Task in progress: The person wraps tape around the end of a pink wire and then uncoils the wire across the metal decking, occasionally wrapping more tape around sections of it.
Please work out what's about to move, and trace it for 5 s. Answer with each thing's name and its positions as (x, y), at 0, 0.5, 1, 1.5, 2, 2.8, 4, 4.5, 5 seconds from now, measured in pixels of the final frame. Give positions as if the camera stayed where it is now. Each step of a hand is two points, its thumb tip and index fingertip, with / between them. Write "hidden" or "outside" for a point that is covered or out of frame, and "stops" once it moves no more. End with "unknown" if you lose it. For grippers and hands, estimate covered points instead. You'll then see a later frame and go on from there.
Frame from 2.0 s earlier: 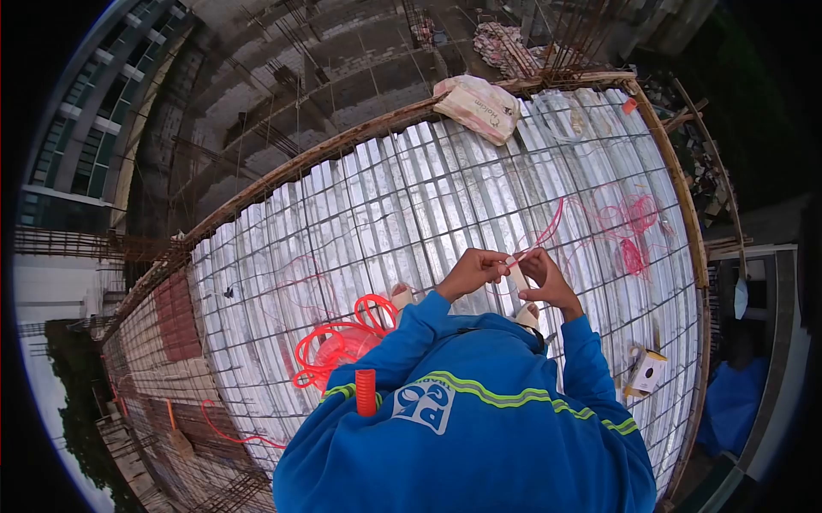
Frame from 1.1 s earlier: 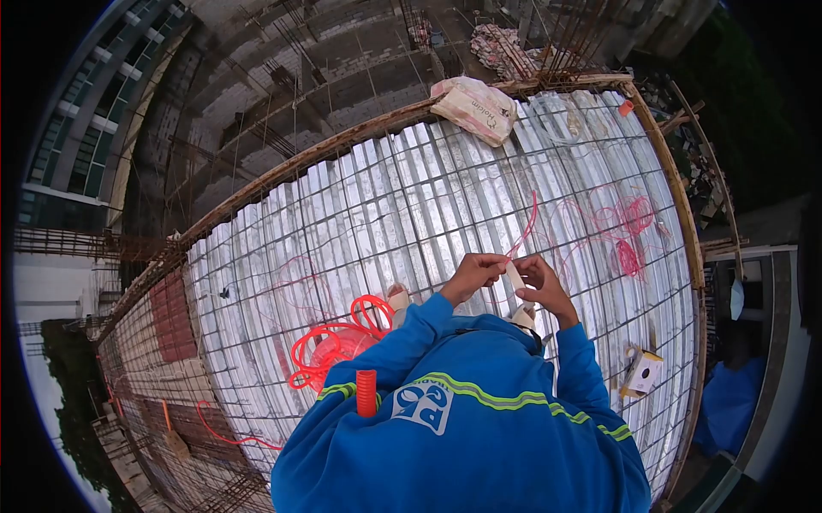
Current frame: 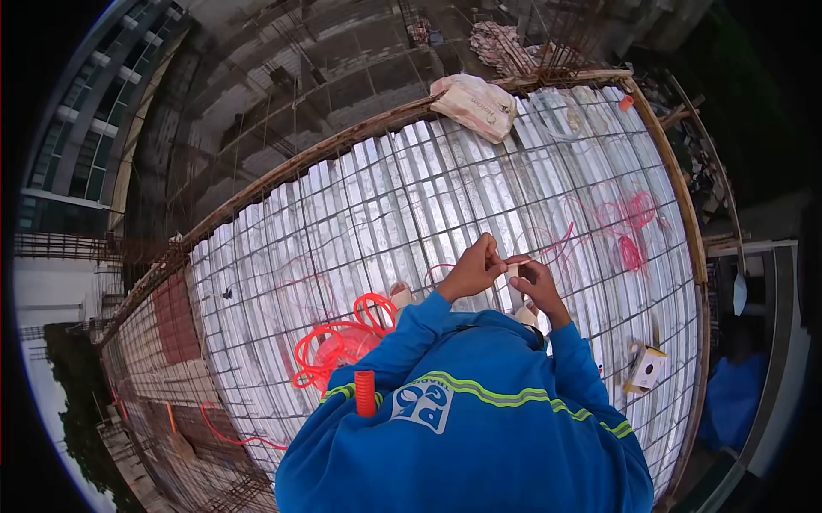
roll of masking tape: (514, 272) (516, 252) (504, 242) (518, 274) (530, 273) (554, 356) (547, 352) (539, 320) (603, 338)
long coiled pink wire: (546, 249) (567, 270) (539, 241) (556, 223) (532, 226) (506, 210) (546, 218) (548, 216) (542, 224)
left hand: (504, 267)/(492, 254) (510, 273)/(498, 259) (496, 257)/(486, 248) (512, 248)/(517, 248) (496, 249)/(497, 252) (491, 235)/(499, 244) (515, 238)/(520, 231) (523, 242)/(532, 245) (523, 246)/(525, 254)
right hand: (513, 280)/(507, 263) (524, 285)/(535, 237) (556, 255)/(513, 270) (521, 281)/(530, 239) (493, 286)/(501, 259) (552, 337)/(559, 342) (537, 346)/(535, 339) (540, 333)/(542, 333) (522, 314)/(530, 310)

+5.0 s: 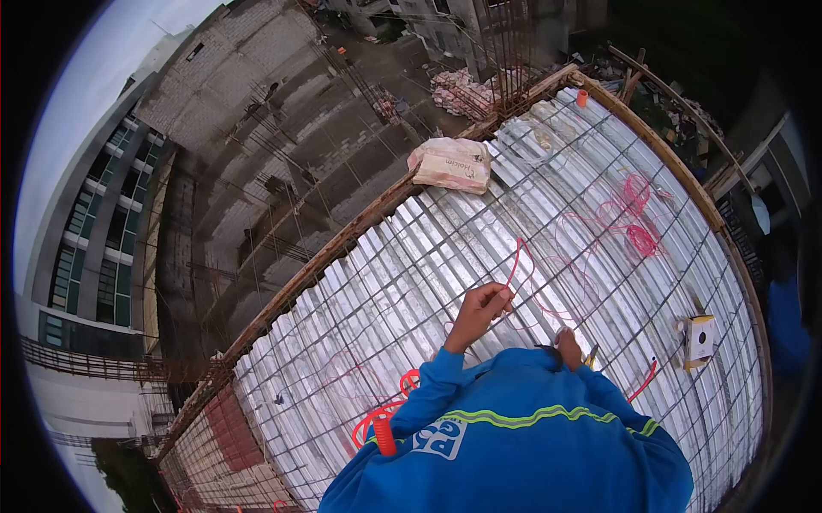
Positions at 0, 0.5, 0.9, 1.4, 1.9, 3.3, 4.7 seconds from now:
roll of masking tape: (642, 333) (683, 324) stops
long coiled pink wire: (516, 263) (485, 277) (466, 301) (566, 393) (534, 268) (458, 249) (463, 226)
left hand: (505, 289)/(512, 294) (467, 291)/(465, 317) (289, 300)/(318, 304) (370, 250)/(375, 268) (545, 281)/(526, 264) (392, 229)/(389, 234) (302, 278)/(303, 278)
right hand: (552, 344)/(558, 337) (494, 298)/(508, 277) (561, 292)/(565, 295) (667, 261)/(668, 258) (566, 269)/(580, 268) (548, 222)/(564, 206) (773, 161)/(774, 162)

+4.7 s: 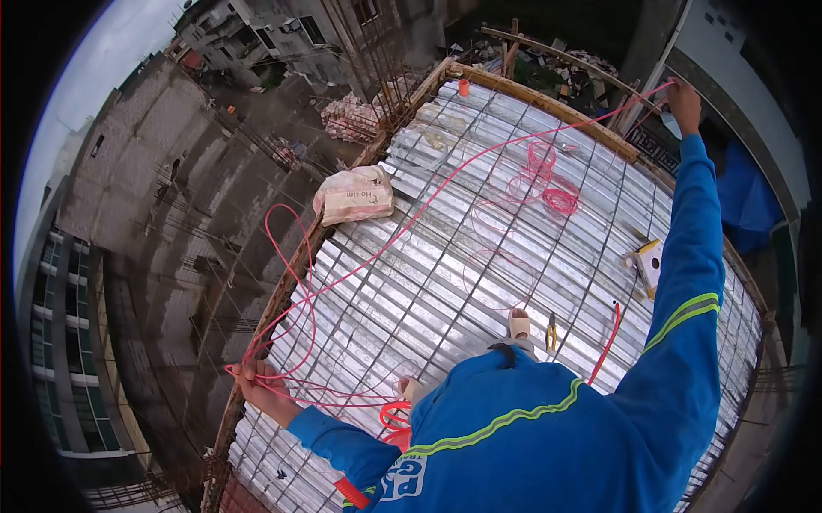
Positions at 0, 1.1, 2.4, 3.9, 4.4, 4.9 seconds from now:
long coiled pink wire: (347, 276) (471, 254) (516, 177) (493, 205) (483, 209) (438, 192)
left hand: (237, 365)/(237, 365) (474, 257)/(471, 257) (476, 173)/(474, 198) (321, 309)/(342, 316) (360, 281)/(375, 295) (358, 216)/(370, 224)
right hand: (669, 76)/(670, 76) (487, 259)/(487, 250) (612, 158)/(610, 159) (603, 150)/(601, 151) (597, 130)/(593, 133) (596, 165)/(594, 163)

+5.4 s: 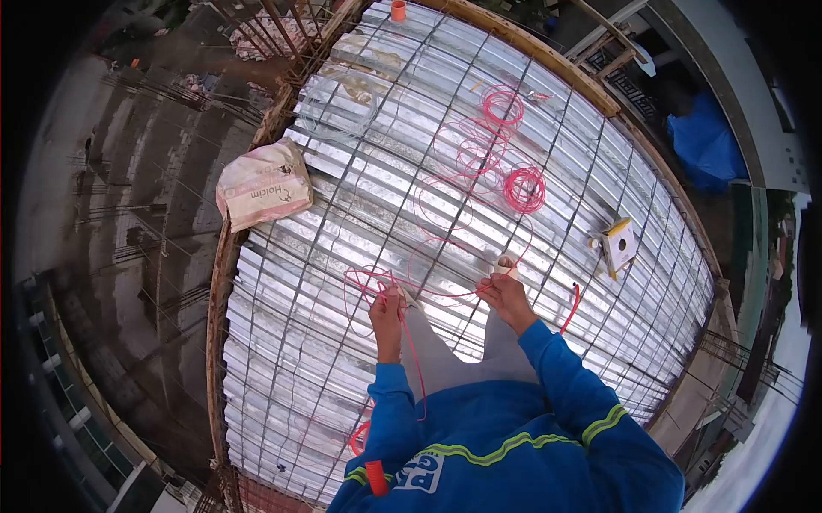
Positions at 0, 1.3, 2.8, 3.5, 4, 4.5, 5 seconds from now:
long coiled pink wire: (411, 285) (531, 161) (532, 169) (535, 172) (538, 171) (549, 167) (556, 158)
left hand: (392, 287)/(402, 294) (537, 301)/(531, 305) (505, 308)/(497, 324) (444, 326)/(442, 335) (407, 341)/(407, 343) (400, 306)/(410, 307) (399, 302)/(412, 309)
right hand: (495, 275)/(489, 273) (533, 148)/(530, 150) (516, 195)/(524, 189) (529, 199)/(527, 201) (548, 190)/(549, 192) (545, 195)/(543, 195) (564, 165)/(557, 169)

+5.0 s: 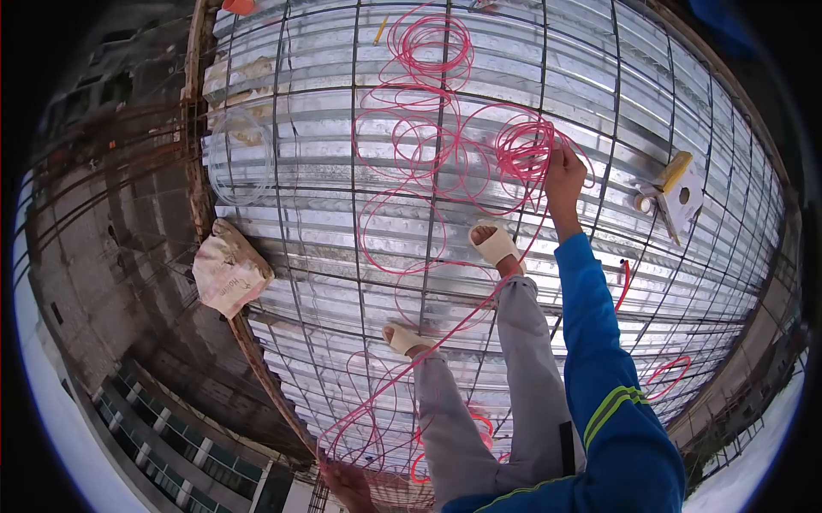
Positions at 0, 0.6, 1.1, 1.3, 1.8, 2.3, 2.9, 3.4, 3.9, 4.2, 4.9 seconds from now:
long coiled pink wire: (527, 150) (504, 151) (494, 130) (498, 129) (486, 128) (474, 123) (473, 129) (464, 141) (454, 148) (453, 158) (440, 165)
left hand: (320, 467)/(333, 470) (328, 468)/(340, 472) (349, 463)/(359, 468) (347, 464)/(361, 470) (344, 467)/(360, 472) (344, 473)/(358, 477) (340, 484)/(353, 482) (324, 492)/(338, 493) (329, 495)/(341, 495) stops
right hand: (555, 144)/(544, 152) (517, 223)/(518, 219) (505, 157)/(509, 160) (537, 139)/(534, 144) (496, 181)/(488, 177) (478, 196)/(474, 193) (469, 168)/(472, 170) (509, 156)/(510, 154) (439, 190)/(437, 188) (429, 196)/(426, 194) (469, 149)/(467, 153)

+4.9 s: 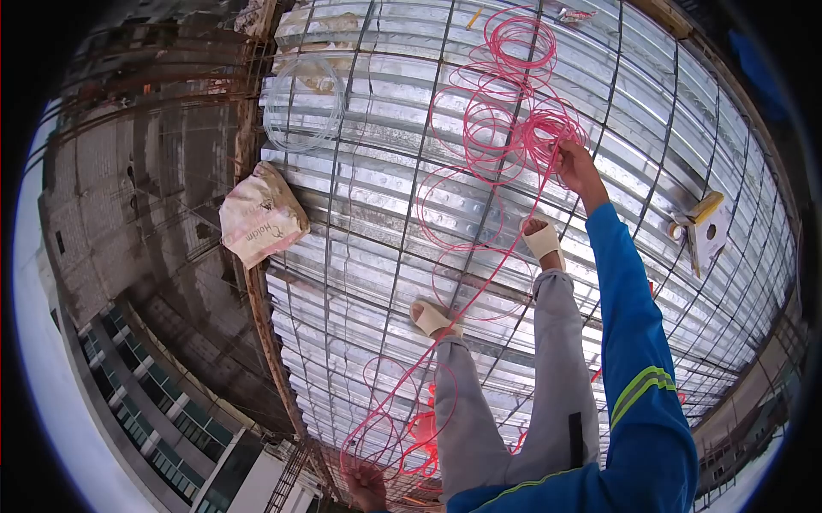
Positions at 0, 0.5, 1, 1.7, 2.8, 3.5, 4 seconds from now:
long coiled pink wire: (548, 139) (567, 128) (564, 100) (538, 139) (553, 117) (573, 137) (619, 193)
left hand: (338, 472)/(353, 474) (342, 473)/(355, 474) (353, 463)/(366, 467) (364, 472)/(370, 479) (326, 467)/(341, 469) (296, 472)/(312, 472) outside
right hand: (561, 137)/(559, 140) (598, 121)/(597, 141) (611, 127)/(616, 141) (572, 186)/(582, 164) (593, 83)/(590, 82) (639, 178)/(630, 191) (655, 178)/(646, 178)

